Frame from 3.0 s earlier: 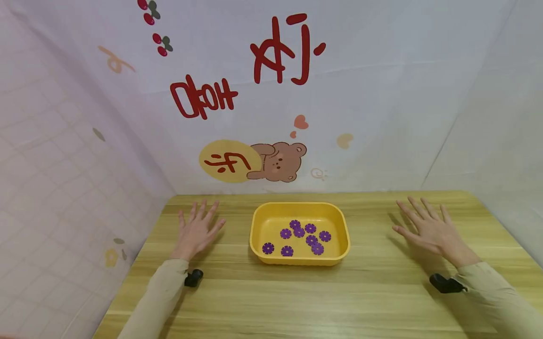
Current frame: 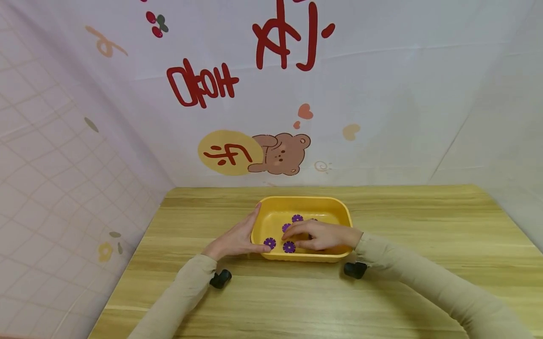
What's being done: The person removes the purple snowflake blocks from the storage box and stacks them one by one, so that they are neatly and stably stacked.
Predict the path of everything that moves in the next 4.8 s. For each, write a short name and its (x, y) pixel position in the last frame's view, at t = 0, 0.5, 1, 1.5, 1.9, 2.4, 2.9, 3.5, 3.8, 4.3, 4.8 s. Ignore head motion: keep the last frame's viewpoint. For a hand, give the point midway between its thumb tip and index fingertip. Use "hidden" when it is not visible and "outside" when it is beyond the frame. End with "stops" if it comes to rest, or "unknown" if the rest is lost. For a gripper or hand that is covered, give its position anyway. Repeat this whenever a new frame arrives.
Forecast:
purple snowflake block: (289, 248) (289, 248) (290, 250) (291, 247) (294, 244) (305, 239) (317, 236) (335, 230) (342, 226) (355, 219) (366, 215)
right hand: (290, 245) (289, 250) (290, 254) (290, 251) (295, 247) (306, 242) (318, 239) (338, 233) (343, 230) (355, 224) (369, 220)

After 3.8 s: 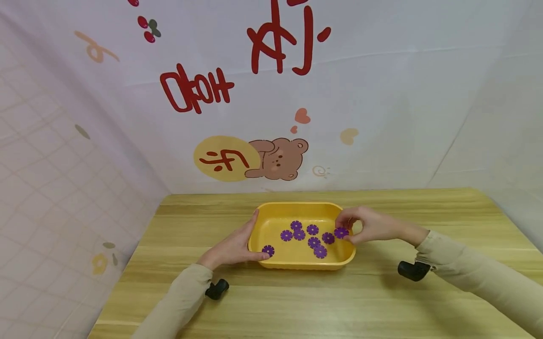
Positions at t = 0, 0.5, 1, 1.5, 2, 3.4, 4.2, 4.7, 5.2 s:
purple snowflake block: (341, 233) (355, 224) (366, 221) (370, 224) (371, 225) hidden hidden (370, 225) (370, 225)
right hand: (342, 237) (355, 229) (368, 226) (372, 229) (371, 227) (313, 202) (286, 226) (286, 231) (284, 239)

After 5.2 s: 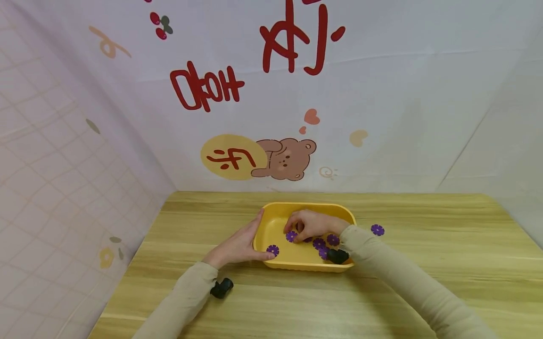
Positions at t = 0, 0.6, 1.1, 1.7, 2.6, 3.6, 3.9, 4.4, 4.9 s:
purple snowflake block: (291, 236) (295, 248) (296, 247) (295, 249) (288, 232) (315, 212) (327, 208) (351, 203) (368, 211)
right hand: (289, 240) (289, 242) (296, 249) (294, 252) (289, 237) (315, 216) (327, 212) (352, 207) (370, 214)

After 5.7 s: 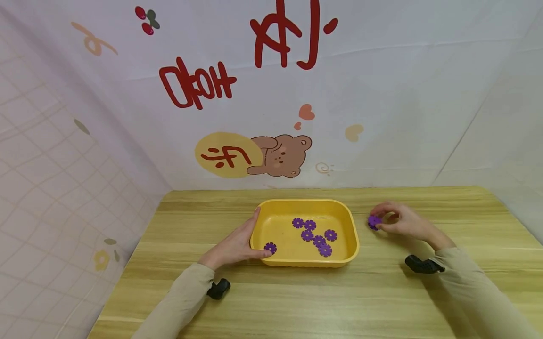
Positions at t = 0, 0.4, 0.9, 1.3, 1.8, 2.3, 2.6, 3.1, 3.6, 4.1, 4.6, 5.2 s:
right hand: (376, 223) (377, 225) (378, 226) (377, 226) (376, 227) (376, 227) (373, 223) (355, 203) (327, 195) (310, 202) (297, 213) (295, 224)

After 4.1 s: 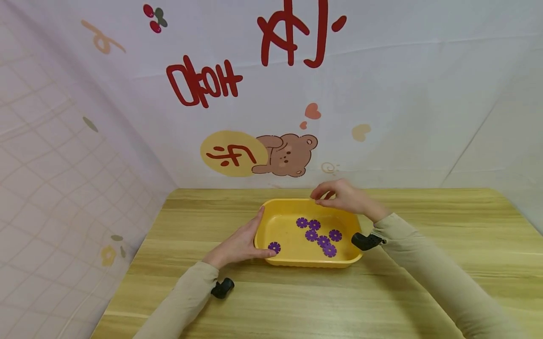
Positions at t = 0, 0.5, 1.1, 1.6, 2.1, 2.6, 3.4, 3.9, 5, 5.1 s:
purple snowflake block: (302, 222) (302, 222) (302, 223) (299, 228) (299, 231) (297, 235) (295, 238) (296, 238) (298, 223) (301, 220)
right hand: (315, 202) (301, 213) (300, 223) (299, 228) (299, 233) (298, 239) (295, 242) (295, 243) (298, 228) (300, 226)

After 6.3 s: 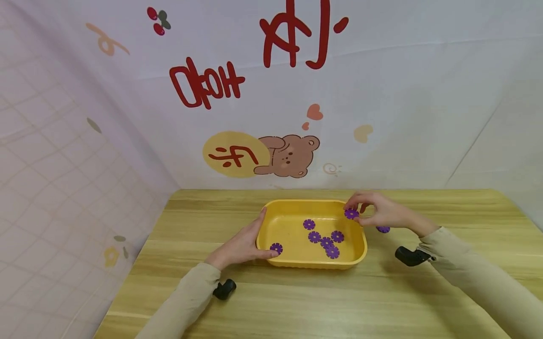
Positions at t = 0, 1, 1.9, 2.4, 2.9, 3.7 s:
purple snowflake block: (351, 213) (378, 221) (382, 224) stops
right hand: (352, 217) (379, 224) (386, 227) (386, 228) (387, 228) (371, 216)

